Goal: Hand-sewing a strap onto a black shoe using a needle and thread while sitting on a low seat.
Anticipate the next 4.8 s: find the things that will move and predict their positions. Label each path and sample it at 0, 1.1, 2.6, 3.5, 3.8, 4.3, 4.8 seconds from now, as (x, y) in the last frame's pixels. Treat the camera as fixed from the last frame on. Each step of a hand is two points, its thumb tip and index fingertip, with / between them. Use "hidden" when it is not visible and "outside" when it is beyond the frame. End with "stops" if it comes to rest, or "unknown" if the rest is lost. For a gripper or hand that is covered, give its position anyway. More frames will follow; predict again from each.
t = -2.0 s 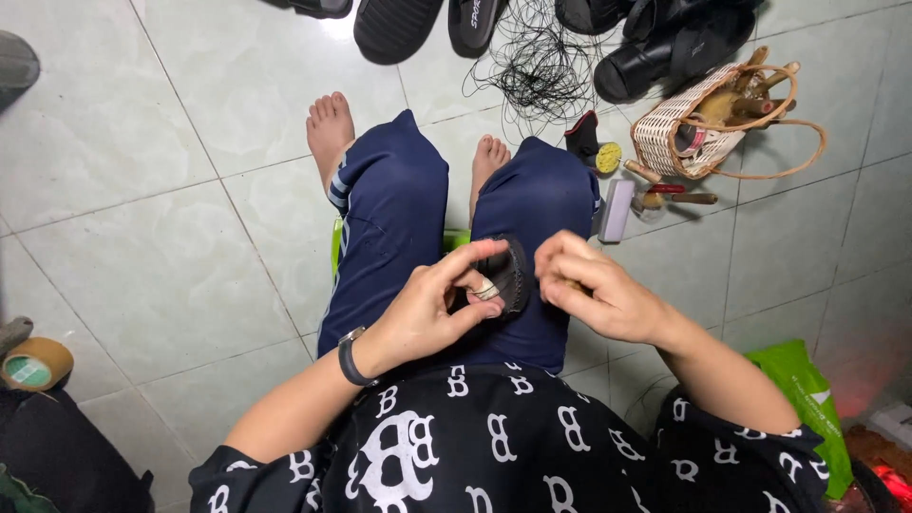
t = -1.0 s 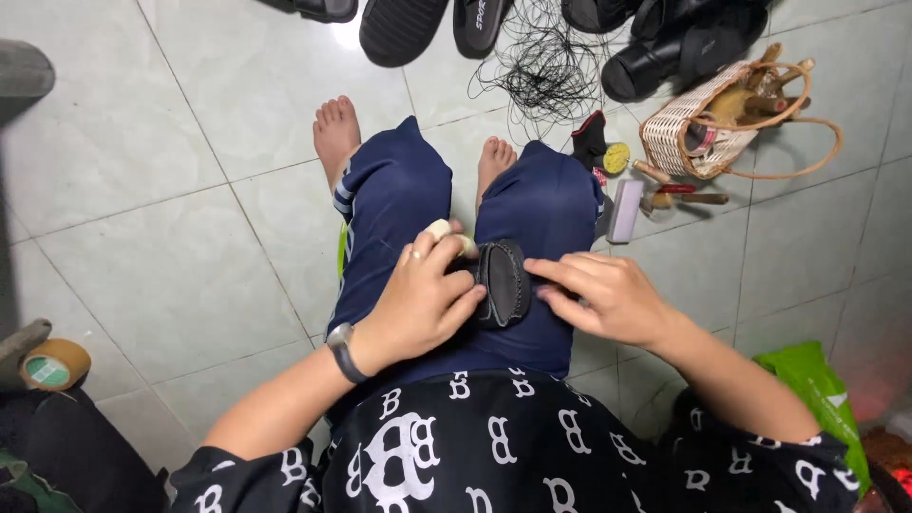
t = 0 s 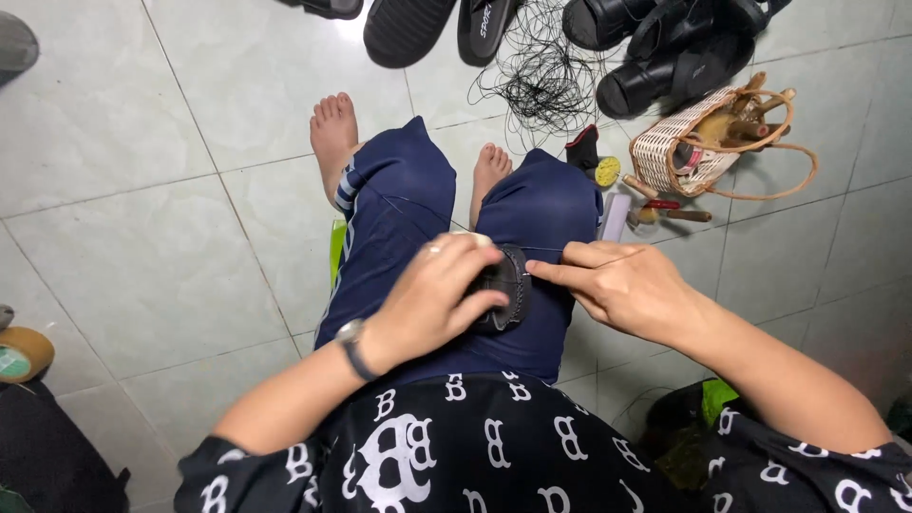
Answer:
black leather slide sandal: (499, 285) (451, 289) (475, 308) (474, 302) (474, 302) (478, 316) (478, 321)
wooden-handled sewing awl: (547, 278) (543, 344) (540, 354) (543, 355) (576, 375) (540, 391) (642, 386)
strand of black sewing thread: (549, 251) (595, 356) (400, 360) (511, 356) (545, 355) (513, 383) (577, 360)
left hand: (499, 287)/(501, 253) (493, 339)/(495, 329) (521, 368)/(516, 356) (528, 360)/(534, 337) (521, 353)/(525, 328) (509, 391)/(513, 346) (398, 304)/(400, 313)
right hand: (569, 277)/(541, 272) (534, 346)/(530, 327) (530, 351)/(527, 335) (553, 366)/(539, 345) (566, 379)/(557, 355) (529, 375)/(522, 386) (678, 358)/(676, 369)

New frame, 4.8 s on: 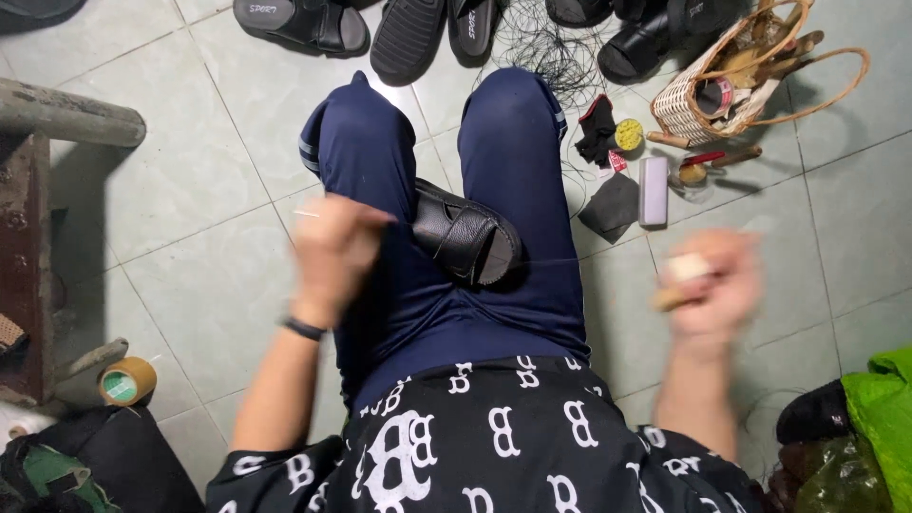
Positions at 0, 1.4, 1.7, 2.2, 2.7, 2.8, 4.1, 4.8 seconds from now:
black leather slide sandal: (465, 235) (465, 212) (454, 210) (456, 221) (457, 216) (454, 218) (464, 216) (454, 200)
wooden-handled sewing awl: (675, 295) (536, 259) (538, 259) (531, 259) (532, 262) (536, 264) (543, 288) (547, 256)
strand of black sewing thread: (577, 259) (370, 188) (364, 194) (363, 193) (369, 200) (369, 200) hidden hidden
left hand: (381, 223)/(381, 228) (472, 256)/(477, 219) (509, 268)/(503, 235) (495, 274)/(487, 274) (506, 268)/(494, 244) (523, 272)/(520, 240) (489, 264)/(480, 250) (495, 263)/(486, 270)
right hand: (710, 249)/(711, 265) (556, 262)/(522, 244) (558, 265)/(525, 246) (530, 266)/(517, 248) (531, 269)/(518, 248) (552, 275)/(526, 252) (544, 284)/(548, 279) (537, 255)/(525, 236)

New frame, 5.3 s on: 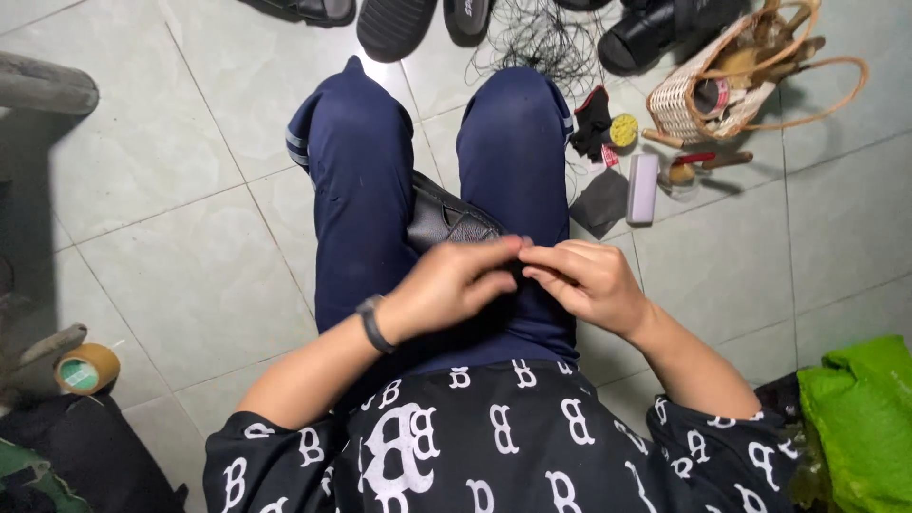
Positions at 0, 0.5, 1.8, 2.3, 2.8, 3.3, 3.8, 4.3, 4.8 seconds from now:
black leather slide sandal: (450, 221) (469, 239) (433, 219) (434, 225) (429, 234) (443, 227) (459, 224) (461, 233) (460, 233)
wooden-handled sewing awl: (550, 271) (535, 274) (528, 275) (524, 279) (537, 282) (534, 276) (562, 286) (604, 296) (555, 287)
strand of black sewing thread: hidden (498, 207) (488, 205) (483, 205) (471, 204) (497, 205) (519, 218) (549, 266) hidden
left hand: (512, 275)/(519, 262) (448, 261)/(456, 221) (498, 287)/(497, 242) (498, 288)/(491, 244) (478, 297)/(490, 297) (517, 284)/(513, 246) (497, 288)/(495, 239) (438, 247)/(438, 249) (477, 284)/(462, 288)
right hand: (536, 271)/(525, 252) (555, 274)/(523, 259) (533, 277)/(509, 261) (526, 285)/(502, 266) (525, 283)/(519, 266) (552, 288)/(523, 262) (541, 292)/(532, 286) (615, 241)/(611, 257) (529, 291)/(523, 253)

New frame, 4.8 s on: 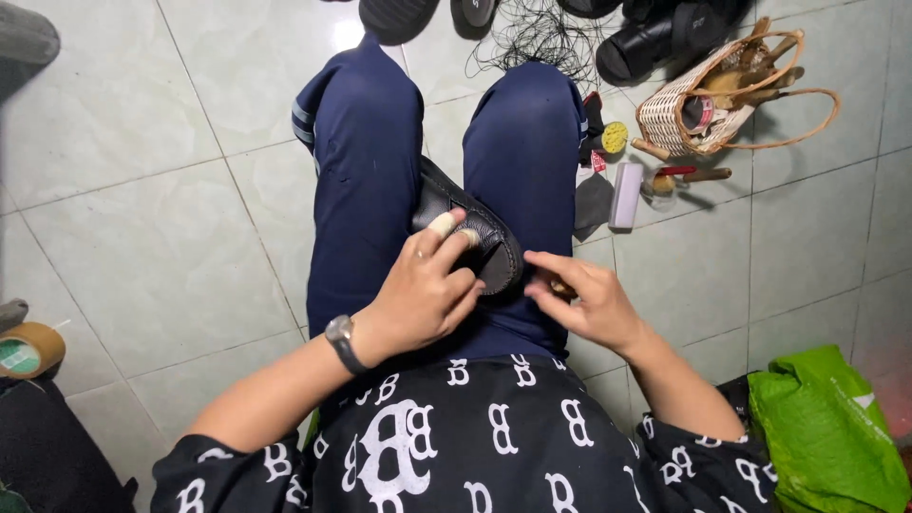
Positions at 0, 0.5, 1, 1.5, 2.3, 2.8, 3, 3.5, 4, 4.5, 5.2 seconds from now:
black leather slide sandal: (470, 228) (457, 213) (459, 230) (443, 215) (446, 219) (456, 218) (456, 222) (482, 262) (473, 247) (455, 249) (429, 235)
wooden-handled sewing awl: (559, 286) (538, 274) (531, 273) (530, 276) (528, 279) (590, 277) (548, 318) (578, 320) (510, 309) (475, 293) (456, 282)
strand of black sewing thread: hidden hidden hidden (360, 207) (338, 262) (541, 274) (363, 273) (544, 288) hidden hidden hidden
left hand: (485, 282)/(467, 284) (496, 260)/(508, 246) (395, 231)/(419, 194) (502, 291)/(494, 256) (490, 275)/(487, 251) (513, 292)/(509, 233) (510, 296)/(504, 228) (423, 256)/(423, 249) (484, 315)/(480, 254) (444, 296)/(425, 235) (421, 303)/(418, 243)
right hand: (531, 289)/(529, 251) (534, 268)/(512, 253) (554, 277)/(524, 261) (556, 277)/(524, 263) (528, 285)/(511, 264) (597, 300)/(570, 255) (559, 300)/(540, 279) (591, 289)/(593, 255) (504, 300)/(486, 274) (480, 304)/(459, 276) (475, 292)/(439, 268)

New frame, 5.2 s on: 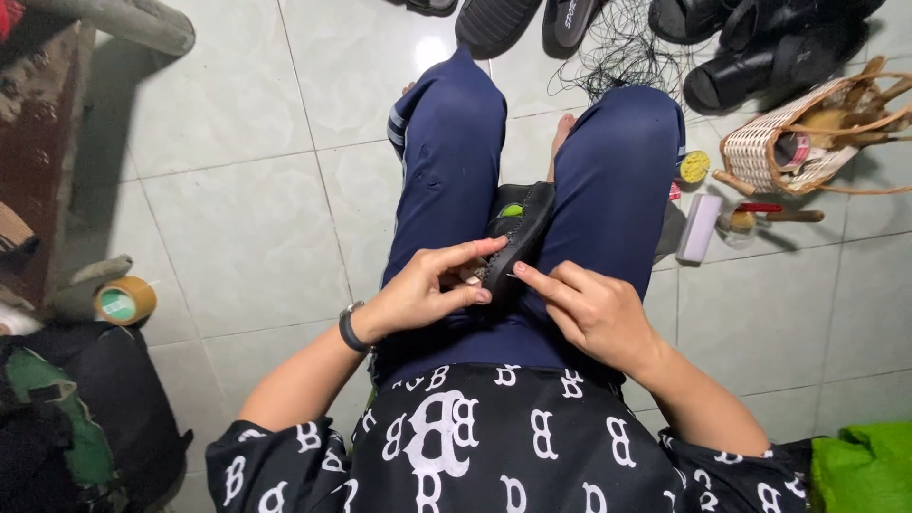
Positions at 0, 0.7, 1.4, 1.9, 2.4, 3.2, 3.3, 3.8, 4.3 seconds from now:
black leather slide sandal: (516, 234) (496, 233) (503, 239) (506, 243) (504, 241) (502, 237) (501, 240) (504, 248) (516, 243)
wooden-handled sewing awl: (532, 284) (536, 281) (556, 302) (559, 308) (549, 302) (548, 302) (548, 302) (543, 304) (552, 305)
left hand: (495, 299)/(501, 242) (501, 305)/(503, 248) (514, 323)/(520, 267) (493, 296)/(503, 287) (514, 316)/(520, 266) (509, 308)/(513, 265) (491, 300)/(497, 280) (486, 309)/(500, 305) (502, 305)/(506, 267)
right hand: (549, 296)/(518, 267) (539, 291)/(522, 258) (544, 310)/(554, 278) (546, 308)/(551, 282) (541, 309)/(533, 287) (538, 307)/(535, 279) (539, 306)/(535, 279) (535, 303)/(529, 285) (555, 313)/(537, 287)

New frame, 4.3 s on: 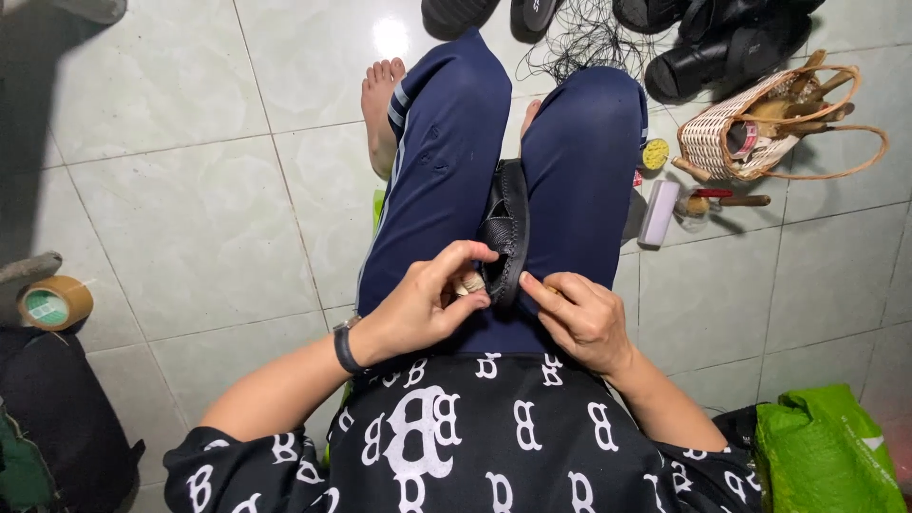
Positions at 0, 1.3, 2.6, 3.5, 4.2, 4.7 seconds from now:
wooden-handled sewing awl: (537, 295) (860, 386) (537, 295) (537, 294) (603, 294) (864, 383)
strand of black sewing thread: hidden (661, 317) hidden hidden (556, 290) (676, 331)
left hand: (488, 297)/(492, 258) (524, 301)/(529, 251) (512, 308)/(512, 263) (490, 291)/(495, 268) (532, 305)/(531, 254) (525, 317)/(536, 239)
right hand: (540, 303)/(522, 277) outside (551, 305)/(527, 275) (522, 298)/(524, 278) (615, 305)/(586, 267) (877, 394)/(884, 402)

